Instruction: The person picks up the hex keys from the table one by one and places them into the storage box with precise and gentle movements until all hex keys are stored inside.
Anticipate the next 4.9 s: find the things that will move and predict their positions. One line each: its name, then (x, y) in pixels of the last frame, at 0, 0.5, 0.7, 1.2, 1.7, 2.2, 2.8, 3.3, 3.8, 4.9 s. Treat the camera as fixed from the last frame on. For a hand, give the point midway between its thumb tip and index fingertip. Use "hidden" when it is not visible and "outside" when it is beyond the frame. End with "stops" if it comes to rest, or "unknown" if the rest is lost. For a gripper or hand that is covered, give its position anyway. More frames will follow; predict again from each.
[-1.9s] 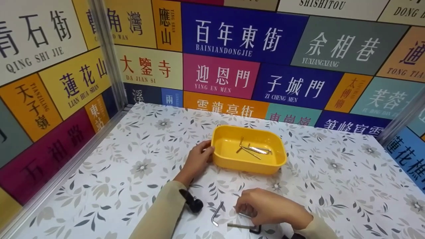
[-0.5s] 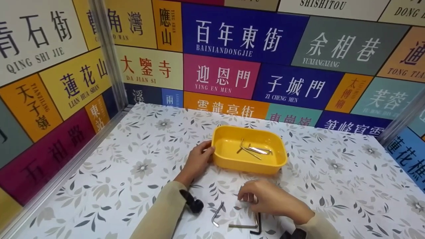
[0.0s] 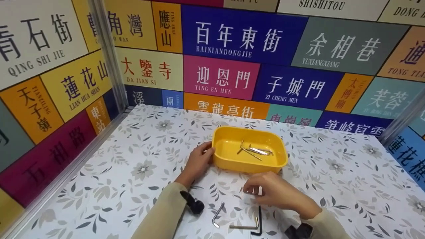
thin silver hex key: (251, 193) (261, 166) (263, 157) (264, 146) (262, 152) (260, 153) (258, 154) hidden hidden (263, 157)
right hand: (252, 192) (262, 167) (263, 157) (262, 142) (262, 148) (261, 152) (262, 153) (260, 150) (259, 153) (247, 215)

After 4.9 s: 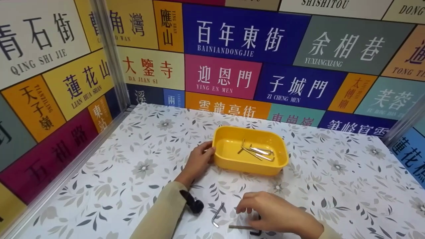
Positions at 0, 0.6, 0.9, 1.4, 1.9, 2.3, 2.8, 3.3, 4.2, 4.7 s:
brass-colored hex key: (244, 227) (243, 226) (242, 224) (243, 225) (247, 224) (251, 212) (261, 185) (264, 158) (259, 150) (255, 153)
right hand: (247, 215) (245, 224) (245, 222) (248, 224) (252, 223) (254, 211) (263, 183) (263, 155) (258, 146) (254, 152)

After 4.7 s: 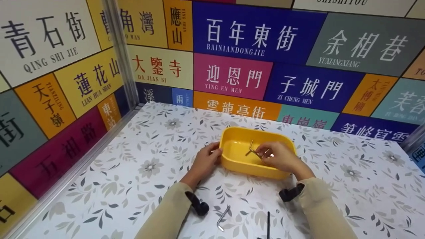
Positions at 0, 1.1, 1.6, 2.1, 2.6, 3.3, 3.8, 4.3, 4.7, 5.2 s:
black hex key: (268, 227) (268, 227) (268, 227) (268, 227) (268, 227) (268, 227) (268, 227) (263, 230) (261, 218) (260, 218)
right hand: (263, 155) (261, 159) (266, 157) (263, 150) (263, 146) (268, 197) (268, 223) (263, 227) (263, 216) (265, 214)

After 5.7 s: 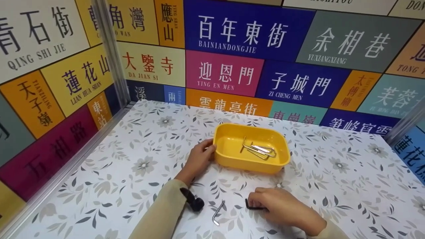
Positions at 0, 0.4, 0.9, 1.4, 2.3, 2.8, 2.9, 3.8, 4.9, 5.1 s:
black hex key: (254, 208) (256, 208) (263, 196) (264, 160) (253, 144) (249, 151) (249, 152) (249, 154) (252, 155) (252, 155)
right hand: (260, 206) (267, 206) (270, 196) (269, 160) (256, 142) (253, 151) (253, 152) (253, 150) (233, 175) (228, 185)

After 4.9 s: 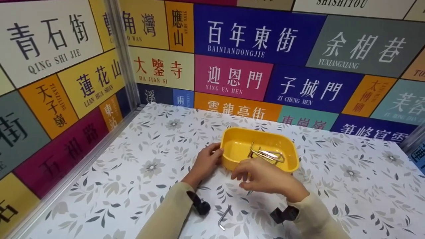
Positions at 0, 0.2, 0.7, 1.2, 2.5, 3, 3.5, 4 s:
thick silver hex key: (224, 216) (224, 216) (224, 216) (222, 217) (223, 213) (229, 207) (244, 172) (253, 151)
right hand: (240, 180) (235, 190) (225, 213) (226, 213) (236, 208) (239, 204) (251, 173) (260, 150)

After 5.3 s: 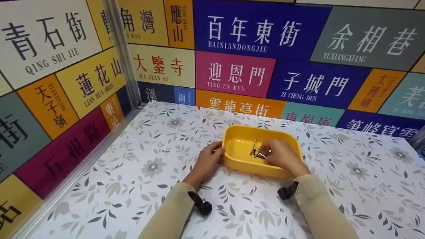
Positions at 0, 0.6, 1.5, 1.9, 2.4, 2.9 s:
right hand: (267, 154) (265, 152) (268, 140) (281, 145) (306, 165) (308, 166)

